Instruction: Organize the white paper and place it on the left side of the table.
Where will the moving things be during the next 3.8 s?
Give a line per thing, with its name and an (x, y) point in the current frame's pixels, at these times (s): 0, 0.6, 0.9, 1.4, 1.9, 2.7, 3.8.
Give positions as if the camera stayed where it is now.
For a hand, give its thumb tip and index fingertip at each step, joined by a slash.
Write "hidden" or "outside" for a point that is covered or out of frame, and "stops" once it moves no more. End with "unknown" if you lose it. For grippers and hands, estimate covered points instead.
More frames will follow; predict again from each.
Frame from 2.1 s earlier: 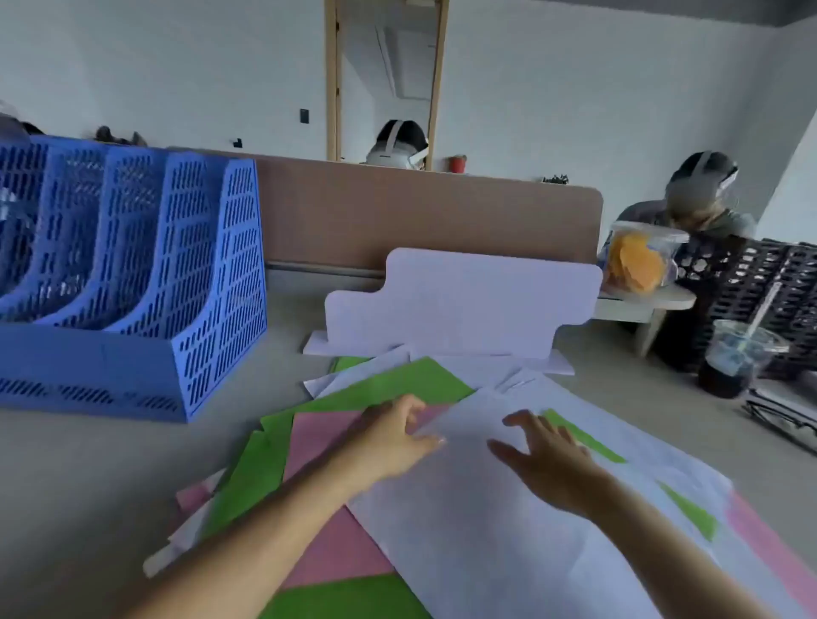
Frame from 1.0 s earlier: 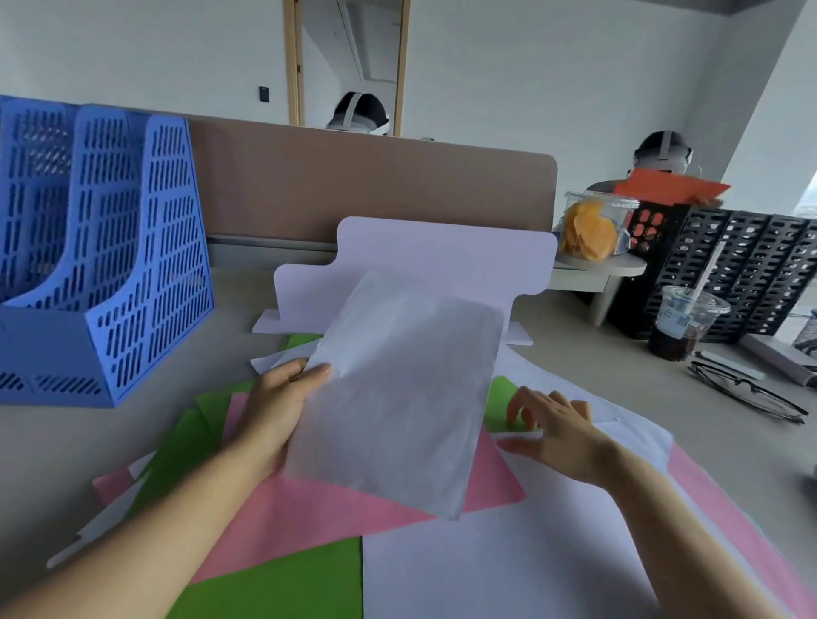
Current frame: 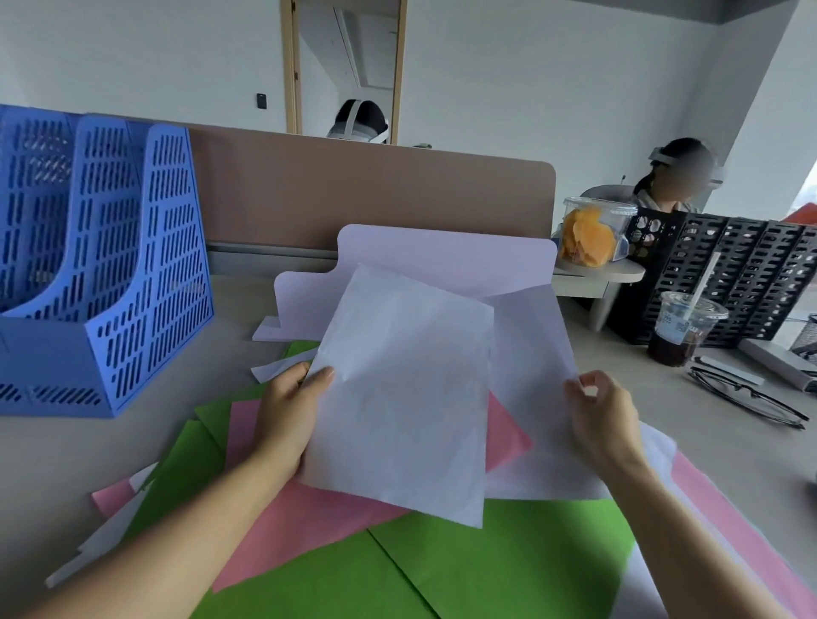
stack of white paper: (402, 389) (396, 392) (406, 427) (416, 442) (418, 440) (435, 426) (433, 436)
left hand: (333, 369)/(341, 376) (336, 370)/(343, 375) (349, 391)/(364, 380) (395, 384)/(383, 386) (375, 410)/(382, 379) (388, 401)/(394, 387) (367, 408)/(388, 387)
right hand: (571, 380)/(570, 385) (587, 386)/(587, 395) (538, 391)/(529, 387) (488, 428)/(491, 425) (588, 423)/(627, 424) (614, 378)/(610, 397) (586, 419)/(589, 402)

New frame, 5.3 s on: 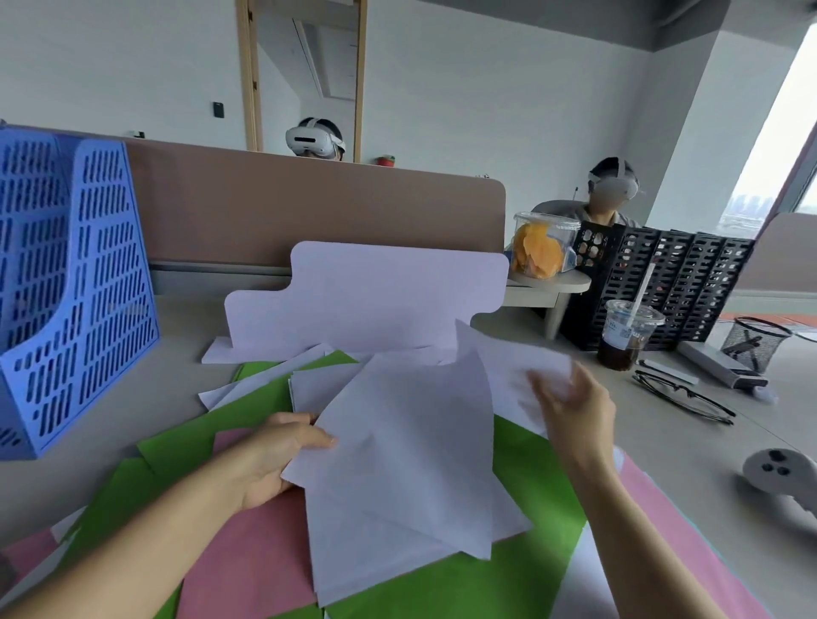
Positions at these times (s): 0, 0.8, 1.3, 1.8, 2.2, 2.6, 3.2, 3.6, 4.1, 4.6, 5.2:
stack of white paper: (402, 466) (388, 452) (385, 458) (383, 463) (384, 464) (385, 464) (380, 455) (382, 450) (393, 457) (393, 450) (377, 460)
left hand: (337, 451)/(349, 435) (323, 404)/(340, 408) (335, 444)/(336, 415) (332, 444)/(336, 409) (331, 444)/(334, 406) (332, 444)/(339, 407) (325, 428)/(332, 408) (336, 452)/(328, 406) (342, 450)/(330, 404) (334, 447)/(322, 403) (324, 445)/(330, 416)
right hand: (536, 367)/(545, 382) (451, 443)/(411, 421) (472, 459)/(435, 443) (548, 424)/(540, 446) (572, 415)/(565, 423) (555, 423)/(573, 433) (431, 447)/(395, 415) (357, 448)/(351, 445) (519, 430)/(567, 418) (566, 363)/(575, 364) (366, 392)/(364, 412)

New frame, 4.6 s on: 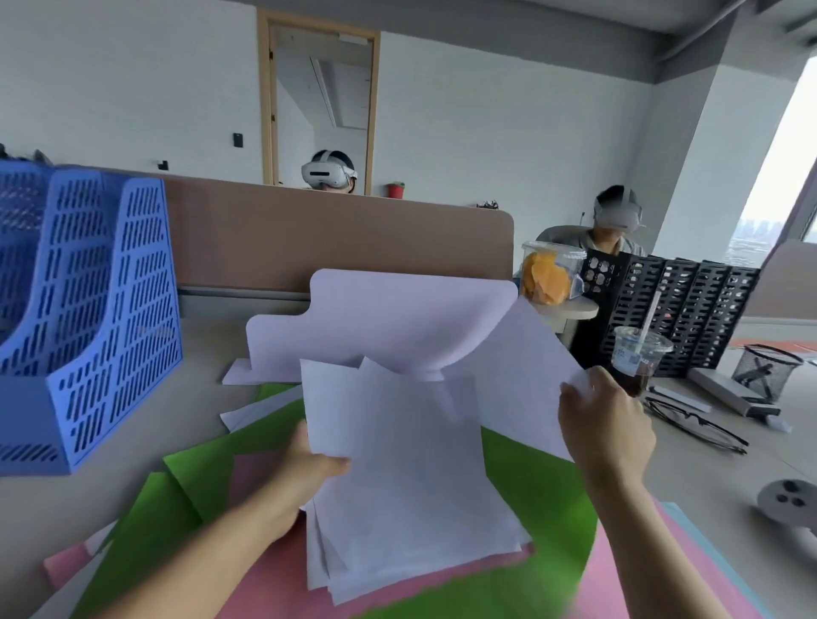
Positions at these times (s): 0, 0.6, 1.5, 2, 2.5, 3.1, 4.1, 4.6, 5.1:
stack of white paper: (406, 472) (391, 482) (357, 359) (323, 355) (333, 347) (338, 348) (271, 250) outside outside
left hand: (349, 468)/(338, 425) (340, 466)/(346, 438) (299, 344)/(302, 317) (257, 292)/(247, 264) (271, 304)/(255, 259) (306, 371)/(295, 348) (220, 338)/(197, 329) outside outside
right hand: (575, 389)/(584, 390) (382, 415)/(379, 434) (421, 331)/(416, 329) (392, 305)/(402, 285) (400, 300)/(400, 281) (382, 325)/(385, 326) (322, 280)/(321, 278) outside outside

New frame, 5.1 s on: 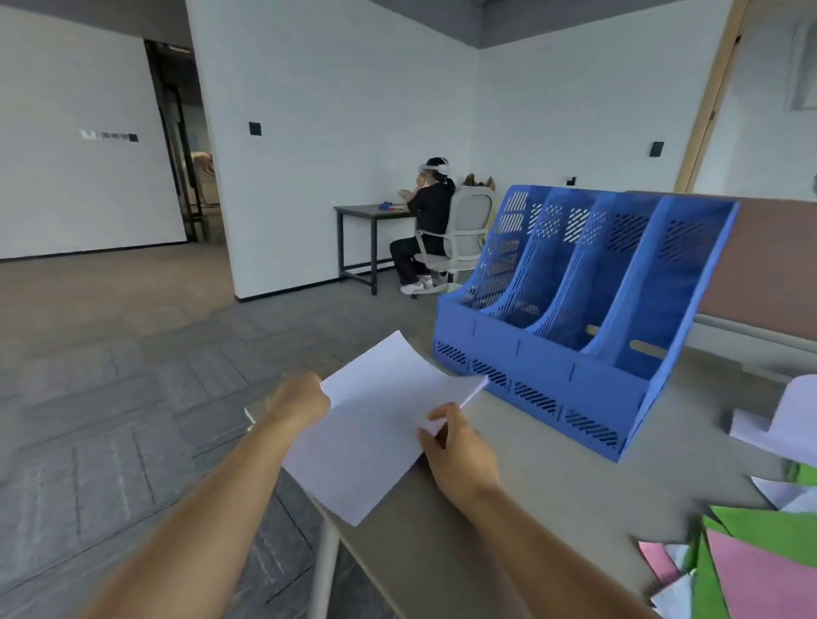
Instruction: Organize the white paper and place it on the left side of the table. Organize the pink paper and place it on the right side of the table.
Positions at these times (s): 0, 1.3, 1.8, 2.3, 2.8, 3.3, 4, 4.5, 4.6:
stack of white paper: (370, 421) (500, 416) stops
pink paper sheet: (772, 581) (772, 581) outside outside outside outside outside outside outside
stack of green paper: (766, 526) (766, 526) (766, 526) (766, 526) outside outside outside outside outside
left hand: (308, 402)/(317, 398) outside outside (769, 535)/(770, 539) (764, 527)/(781, 541) (760, 520)/(770, 533) (742, 499)/(763, 519) (763, 501)/(772, 510) (770, 507)/(777, 512)
right hand: (423, 423)/(426, 416) outside outside outside outside outside outside outside outside

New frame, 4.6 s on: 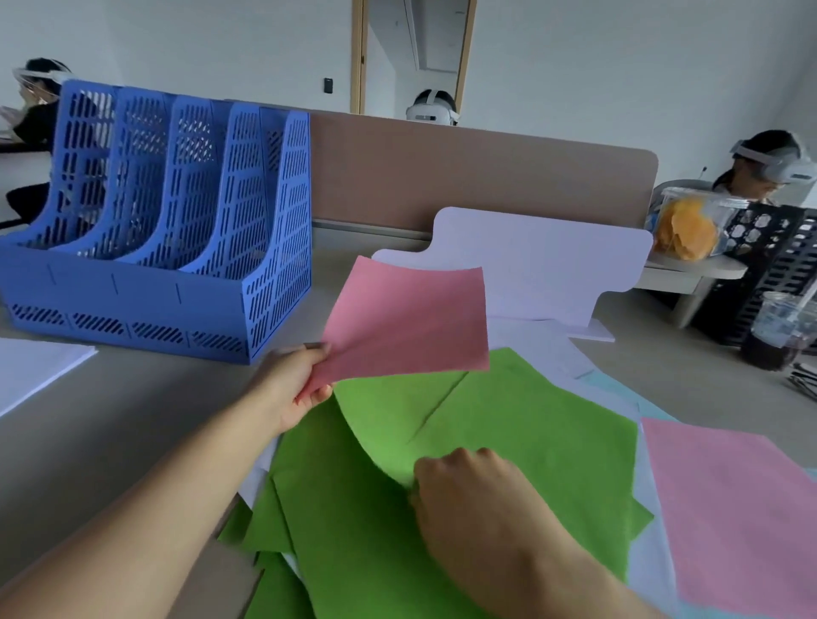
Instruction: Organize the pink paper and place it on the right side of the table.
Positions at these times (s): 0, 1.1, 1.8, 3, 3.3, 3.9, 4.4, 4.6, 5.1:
pink paper sheet: (411, 322) (556, 359) (573, 357) (622, 342) (615, 345) (592, 362) (574, 367) (543, 376) (590, 380)
stack of green paper: (466, 459) (446, 483) (454, 487) (450, 496) (443, 487) (436, 440) (453, 447) (439, 453) (441, 424)
left hand: (335, 350)/(340, 352) (427, 368)/(403, 368) (465, 404)/(414, 392) (425, 439)/(397, 407) (418, 427)/(412, 390) (392, 398)/(369, 384) (419, 362)/(413, 353) (404, 388)/(399, 368) (409, 390)/(395, 371)
right hand: (416, 491)/(421, 495) (570, 390)/(576, 392) (590, 383)/(589, 382) (611, 379)/(620, 362) (611, 379)/(616, 366) (594, 391)/(601, 373) (575, 395)/(577, 388) (558, 398)/(560, 392) (621, 402)/(611, 392)

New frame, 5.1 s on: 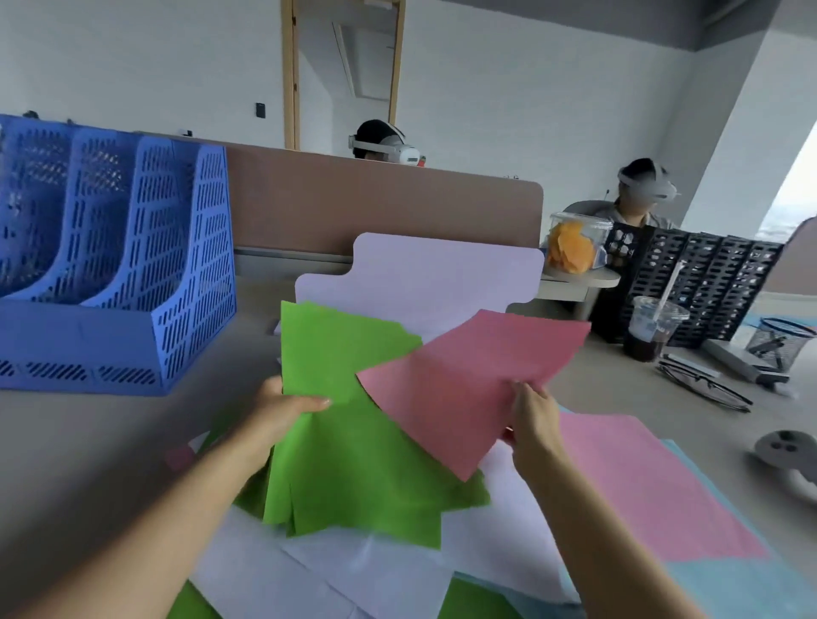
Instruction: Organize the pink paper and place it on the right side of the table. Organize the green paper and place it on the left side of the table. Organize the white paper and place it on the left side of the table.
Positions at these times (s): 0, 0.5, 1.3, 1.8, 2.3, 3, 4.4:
pink paper sheet: (472, 380) (548, 454) stops
stack of green paper: (357, 434) (359, 374) (385, 335) (372, 327) (379, 324) (275, 296) outside
left hand: (329, 406)/(316, 389) (318, 380)/(310, 363) (331, 307)/(323, 270) (315, 296)/(315, 281) (310, 306)/(315, 321) (158, 293)/(164, 305) (110, 385)/(108, 375)
right hand: (513, 398)/(503, 390) (607, 487)/(629, 462) (442, 321)/(445, 306) (435, 299)/(436, 293) (425, 298)/(420, 303) (359, 289)/(338, 291) (213, 384)/(213, 403)

